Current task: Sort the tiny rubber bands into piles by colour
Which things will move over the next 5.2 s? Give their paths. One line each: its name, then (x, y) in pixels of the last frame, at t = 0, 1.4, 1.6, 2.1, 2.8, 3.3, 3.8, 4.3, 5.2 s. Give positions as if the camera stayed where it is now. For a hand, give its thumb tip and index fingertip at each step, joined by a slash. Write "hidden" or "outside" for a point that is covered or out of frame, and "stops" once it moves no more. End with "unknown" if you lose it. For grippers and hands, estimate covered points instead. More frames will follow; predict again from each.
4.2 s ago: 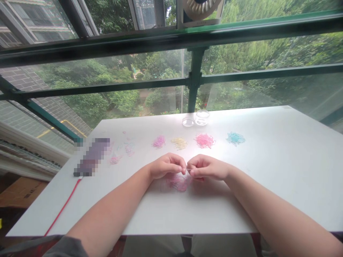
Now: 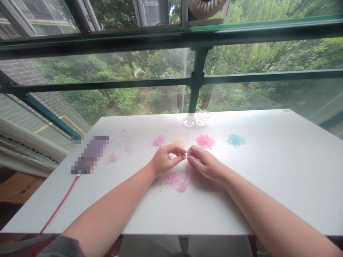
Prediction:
left hand: (185, 158)/(186, 155) (184, 157)/(179, 166) (183, 155)/(182, 163) (185, 160)/(184, 161) (182, 157)/(181, 159) (182, 161)/(181, 159) (184, 162)/(183, 161) stops

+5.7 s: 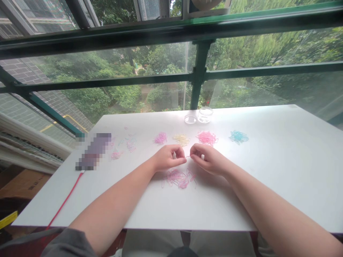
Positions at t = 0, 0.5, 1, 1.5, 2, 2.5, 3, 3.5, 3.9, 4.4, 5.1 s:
tiny pink rubber band: (188, 157) (191, 152) (192, 150) (190, 153) (189, 157) (188, 155) (188, 156) (188, 151) (187, 152) (190, 147) (210, 137)
left hand: (186, 161)/(182, 160) (187, 162)/(183, 162) (187, 162)/(183, 162) (186, 163)/(183, 163) (185, 163)/(183, 163) (188, 160)/(186, 159) (188, 161)/(187, 157) (186, 153)/(183, 154) (184, 154)/(181, 155) (184, 157)/(181, 158) (183, 158)/(181, 159)
right hand: (194, 158)/(193, 159) (199, 148)/(200, 149) (198, 147)/(199, 148) (196, 150)/(196, 152) (194, 153)/(194, 156) (192, 154)/(195, 160) (191, 155)/(192, 159) (194, 152)/(195, 155) (194, 153)/(195, 156) (196, 148)/(197, 151) (213, 137)/(211, 139)

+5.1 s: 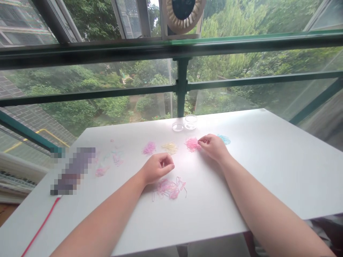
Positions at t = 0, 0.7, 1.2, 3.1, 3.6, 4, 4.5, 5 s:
right hand: (201, 143)/(199, 144) (202, 143)/(198, 143) (198, 142)/(196, 144) (192, 151)/(191, 136) (192, 149)/(193, 131) (195, 149)/(193, 148) (190, 188)/(183, 179) (193, 186)/(188, 188)

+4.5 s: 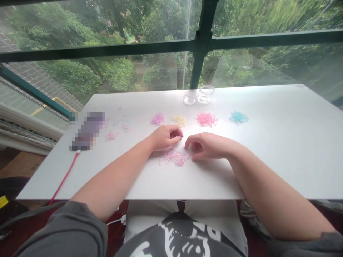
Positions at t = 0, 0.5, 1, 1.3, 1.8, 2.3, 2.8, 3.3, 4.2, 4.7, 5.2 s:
tiny pink rubber band: (191, 159) (191, 157) (189, 161) (187, 160) (186, 138) (184, 136) stops
right hand: (195, 159)/(188, 150) (198, 157)/(193, 158) (195, 159)/(190, 163) (194, 158)/(192, 162) (191, 139)/(191, 141) (188, 138)/(188, 139) (190, 136)/(189, 138) (193, 137)/(191, 137) (191, 138)/(189, 139) (189, 137)/(189, 138) (188, 137)/(191, 138)

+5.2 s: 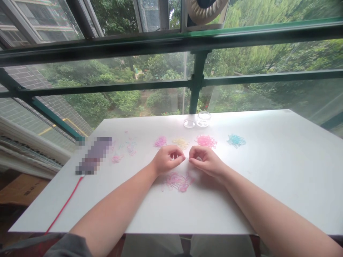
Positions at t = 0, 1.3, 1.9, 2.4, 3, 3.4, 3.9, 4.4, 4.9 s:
right hand: (190, 161)/(193, 161) (199, 151)/(202, 152) (197, 154)/(199, 155) (194, 156)/(195, 157) (193, 156)/(195, 157) (193, 158)/(194, 159) (193, 159)/(194, 160) stops

